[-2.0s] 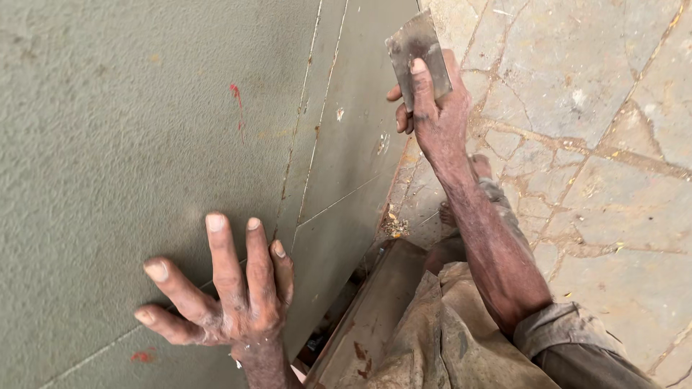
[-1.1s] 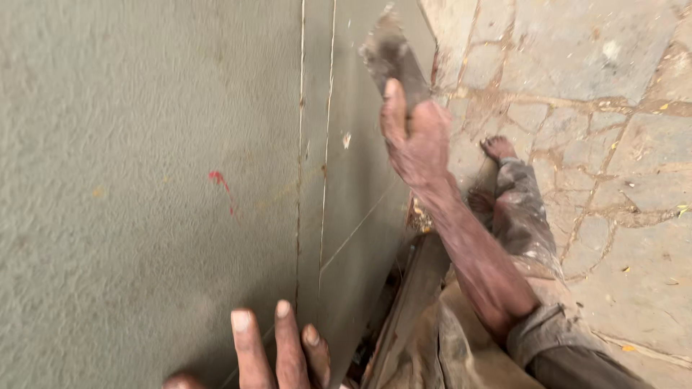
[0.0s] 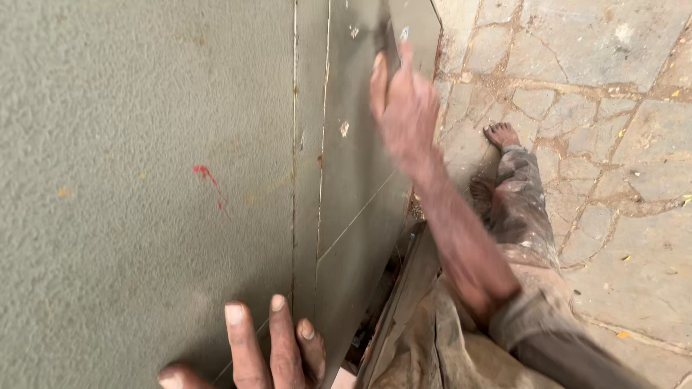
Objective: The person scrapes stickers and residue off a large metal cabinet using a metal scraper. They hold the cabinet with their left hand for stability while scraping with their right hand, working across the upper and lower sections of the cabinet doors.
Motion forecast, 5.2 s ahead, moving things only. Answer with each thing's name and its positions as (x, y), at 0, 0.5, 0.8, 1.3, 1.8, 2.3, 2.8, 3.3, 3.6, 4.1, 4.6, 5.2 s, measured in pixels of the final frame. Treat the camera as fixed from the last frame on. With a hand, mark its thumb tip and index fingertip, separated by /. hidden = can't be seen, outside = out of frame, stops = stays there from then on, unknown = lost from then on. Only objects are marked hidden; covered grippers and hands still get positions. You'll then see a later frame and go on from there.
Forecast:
flat metal scraper blade: (388, 39) (424, 29) (394, 44) (442, 34) (442, 30) (421, 57) (396, 42) (409, 38) (405, 32) (416, 46) (451, 51) (401, 53)
left hand: (265, 322)/(276, 301) (271, 323)/(281, 300) (193, 306)/(258, 288) (183, 291)/(271, 274) (298, 333)/(278, 313) (296, 315)/(294, 300) (184, 304)/(270, 283) (212, 304)/(275, 293) (289, 334)/(275, 315) (300, 348)/(271, 325) (317, 335)/(299, 312) (280, 337)/(271, 326)
right hand: (399, 58)/(412, 46) (414, 56)/(407, 71) (393, 68)/(402, 104) (427, 42)/(422, 69) (438, 62)/(419, 90) (406, 68)/(399, 85) (398, 66)/(393, 79) (412, 61)/(404, 69) (409, 47)/(420, 67) (415, 61)/(411, 67) (429, 77)/(425, 69) (405, 71)/(409, 65)

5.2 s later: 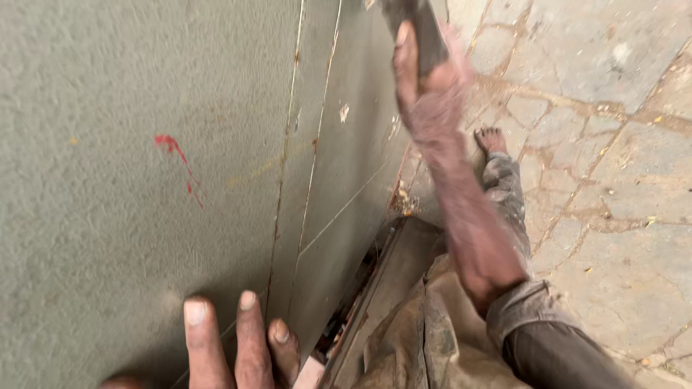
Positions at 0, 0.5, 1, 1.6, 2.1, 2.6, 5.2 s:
flat metal scraper blade: (415, 28) (462, 34) (414, 21) (464, 33) outside outside outside
left hand: (247, 324)/(238, 313) (273, 337)/(247, 302) (241, 313)/(236, 289) (130, 275)/(239, 279) (281, 327)/(222, 344) (258, 334)/(184, 373) unknown
right hand: (417, 49)/(421, 44) (434, 48)/(423, 66) (412, 33)/(406, 43) (474, 37)/(450, 48) outside outside outside

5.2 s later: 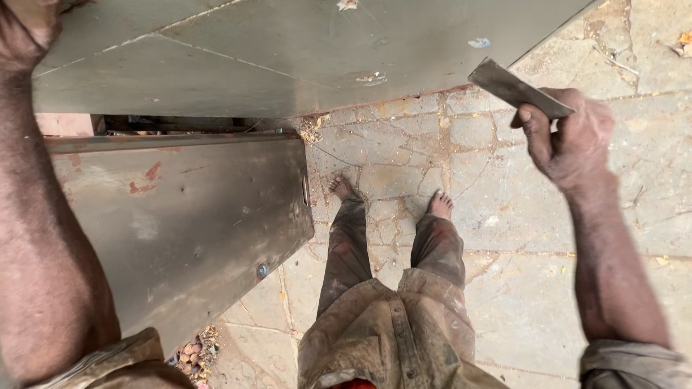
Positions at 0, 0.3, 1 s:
flat metal scraper blade: (520, 90) (495, 167) (417, 140)
right hand: (520, 111)/(532, 107) (495, 170)/(504, 161) (408, 154)/(396, 137)

